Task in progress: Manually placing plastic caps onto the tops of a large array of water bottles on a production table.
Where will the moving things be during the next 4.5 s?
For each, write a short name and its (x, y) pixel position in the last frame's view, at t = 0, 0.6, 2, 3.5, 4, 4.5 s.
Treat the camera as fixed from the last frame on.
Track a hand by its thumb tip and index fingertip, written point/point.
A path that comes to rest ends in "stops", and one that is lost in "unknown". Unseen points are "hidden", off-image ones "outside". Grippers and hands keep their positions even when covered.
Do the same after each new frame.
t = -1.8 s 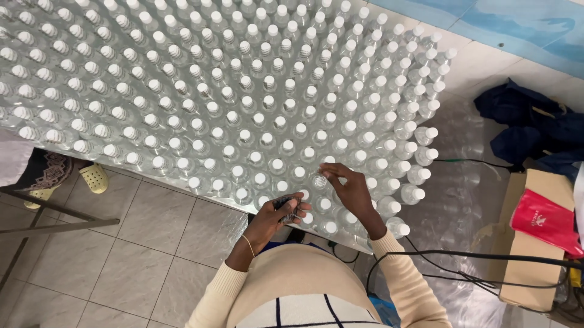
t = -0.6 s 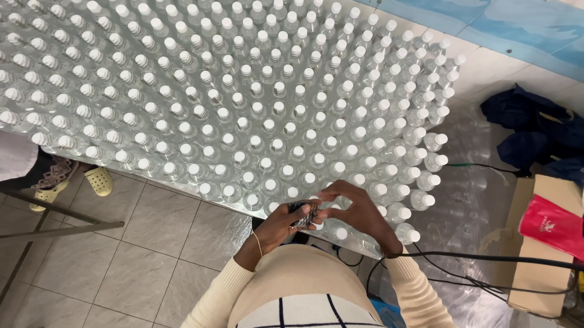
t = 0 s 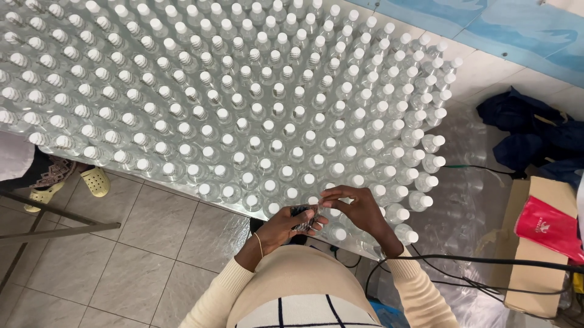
stack of printed clear plastic cap seals: (303, 218) (290, 211) (309, 219) (298, 214) (313, 217) (311, 216)
clear plastic cap seal: (317, 206) (338, 169) hidden hidden hidden hidden
clear plastic cap seal: hidden hidden (320, 209) (355, 150) (353, 151) hidden
left hand: (311, 211)/(322, 209) (295, 203)/(306, 197) (318, 211)/(329, 212) (303, 204)/(313, 200) (321, 209)/(332, 206) (318, 207)/(329, 204)
right hand: (324, 205)/(321, 193) (345, 167)/(337, 160) (323, 208)/(319, 195) (352, 161)/(350, 144) (351, 157)/(349, 142) (339, 189)/(340, 173)

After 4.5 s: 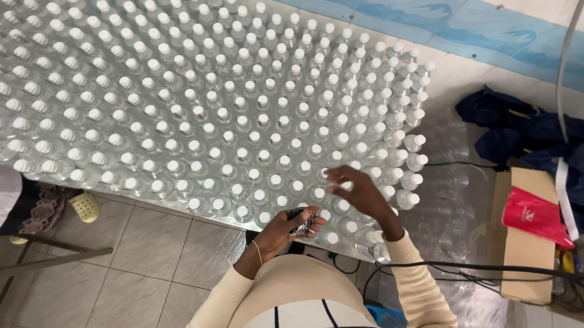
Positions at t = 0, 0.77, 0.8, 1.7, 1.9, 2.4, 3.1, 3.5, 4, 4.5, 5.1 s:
stack of printed clear plastic cap seals: (300, 221) (309, 232) (308, 233) (299, 238) (304, 242) (313, 245) (297, 249) (223, 261) (139, 303) outside outside
left hand: (306, 212)/(318, 208) (318, 225)/(328, 224) (317, 225)/(326, 223) (304, 227)/(312, 223) (309, 232)/(316, 226) (319, 236)/(324, 231) (301, 239)/(306, 232) (223, 250)/(236, 238) (131, 294)/(155, 276) outside/(100, 306) (72, 323)/(109, 294)
right hand: (326, 193)/(325, 177) (352, 191)/(353, 181) (353, 186)/(354, 177) (343, 189)/(343, 174) (349, 193)/(350, 174) (447, 235)/(449, 234) (389, 254)/(389, 250) (303, 271)/(300, 258) (249, 264)/(253, 247) (184, 222)/(181, 219) (194, 231)/(187, 228)

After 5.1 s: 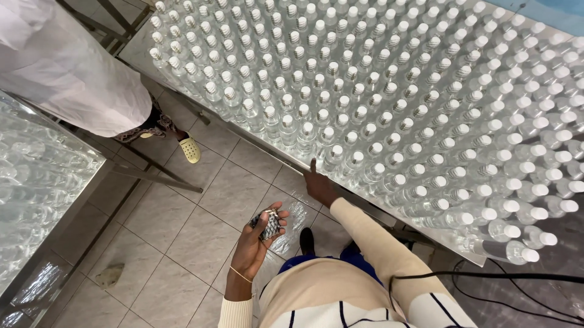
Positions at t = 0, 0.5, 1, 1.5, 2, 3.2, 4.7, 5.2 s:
stack of printed clear plastic cap seals: (267, 224) (345, 216) (431, 237) (451, 242) (434, 229) (447, 239) (448, 227) (446, 227)
clear plastic cap seal: hidden hidden hidden (459, 239) (474, 218) stops
clear plastic cap seal: hidden hidden hidden hidden hidden (463, 235) (508, 206) (509, 210)
left hand: (265, 213)/(279, 205) (350, 206)/(360, 205) (447, 234)/(451, 238) (466, 239)/(468, 244) (450, 223)/(449, 223) (463, 238)/(466, 245) (460, 220)/(465, 231) (459, 219)/(463, 230)
right hand: (314, 186)/(307, 181) (387, 225)/(386, 220) (453, 237)/(458, 222) (473, 236)/(476, 222) (489, 216)/(486, 206) (470, 239)/(472, 228) (511, 205)/(513, 196) (511, 208)/(511, 199)

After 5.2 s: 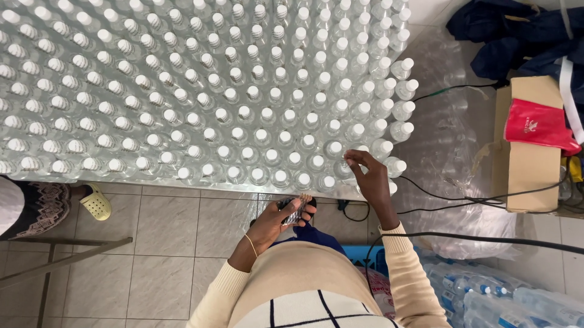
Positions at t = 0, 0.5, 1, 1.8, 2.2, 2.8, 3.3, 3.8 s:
stack of printed clear plastic cap seals: (292, 211) (293, 210) (304, 202) (323, 191) (290, 183) (267, 173) (254, 177) (264, 180)
left hand: (298, 200)/(310, 206) (298, 198)/(309, 203) (310, 191)/(321, 195) (326, 181)/(337, 179) (291, 173)/(304, 170) (270, 164)/(286, 164) (256, 168)/(274, 167) (267, 170)/(283, 169)
right hand: (348, 161)/(346, 153) (352, 171)/(351, 158) (346, 176)/(345, 159) (347, 148)/(346, 136) (339, 148)/(336, 142) (339, 141)/(339, 137) (332, 152)/(333, 150) (327, 151)/(329, 131)

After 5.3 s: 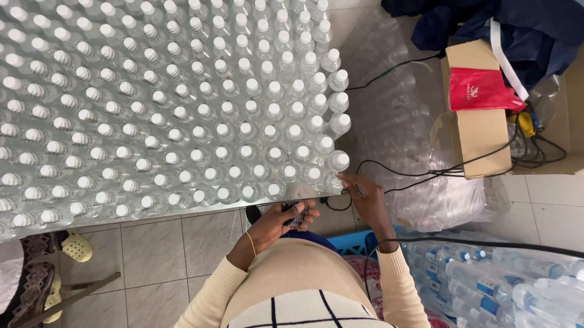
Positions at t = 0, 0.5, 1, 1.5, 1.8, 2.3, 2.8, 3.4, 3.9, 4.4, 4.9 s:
stack of printed clear plastic cap seals: (295, 214) (297, 210) (296, 206) (309, 216) (327, 224) (314, 213) (312, 196) (371, 190) (375, 201) (363, 196) (388, 151)
clear plastic cap seal: hidden hidden hidden hidden (339, 219) (350, 155) stops
left hand: (302, 204)/(314, 202) (303, 202)/(314, 200) (302, 199)/(314, 198) (321, 209)/(331, 213) (339, 221)/(346, 227) (323, 209)/(332, 212) (320, 189)/(331, 191) (375, 180)/(379, 171) (379, 190)/(379, 178) (363, 187)/(365, 174) (387, 142)/(379, 128)
right hand: (344, 180)/(338, 173) (334, 187)/(345, 170) (333, 190)/(338, 173) (319, 220)/(319, 201) (344, 221)/(343, 204) (360, 158)/(359, 145) (344, 163)/(346, 149) (349, 166)/(340, 146) (345, 164)/(339, 153) (351, 162)/(343, 153) (394, 127)/(382, 125)

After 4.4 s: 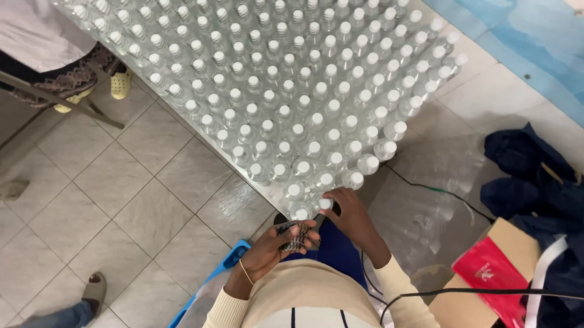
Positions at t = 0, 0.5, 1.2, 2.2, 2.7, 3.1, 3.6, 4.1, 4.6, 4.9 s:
stack of printed clear plastic cap seals: (293, 236) (347, 225) (310, 258) (290, 246) (300, 231) (313, 223) (323, 229) (300, 231) stops
clear plastic cap seal: hidden hidden (316, 240) (295, 190) hidden hidden hidden hidden hidden hidden
clear plastic cap seal: hidden hidden hidden hidden hidden (314, 207) (330, 196) (303, 168) stops
left hand: (299, 227)/(314, 224) (351, 216)/(361, 204) (315, 252)/(330, 246) (289, 237)/(300, 220) (298, 221)/(308, 208) (316, 214)/(324, 203) (325, 218)/(336, 207) (299, 220)/(309, 207) (298, 217)/(309, 204) (301, 215)/(311, 204)
right hand: (321, 210)/(323, 198) (370, 213)/(363, 203) (322, 240)/(315, 230) (296, 196)/(292, 185) (298, 194)/(286, 186) (321, 219)/(310, 204) (329, 193)/(329, 188) (306, 166)/(296, 163) (302, 165)/(293, 162) (306, 173)/(298, 163)

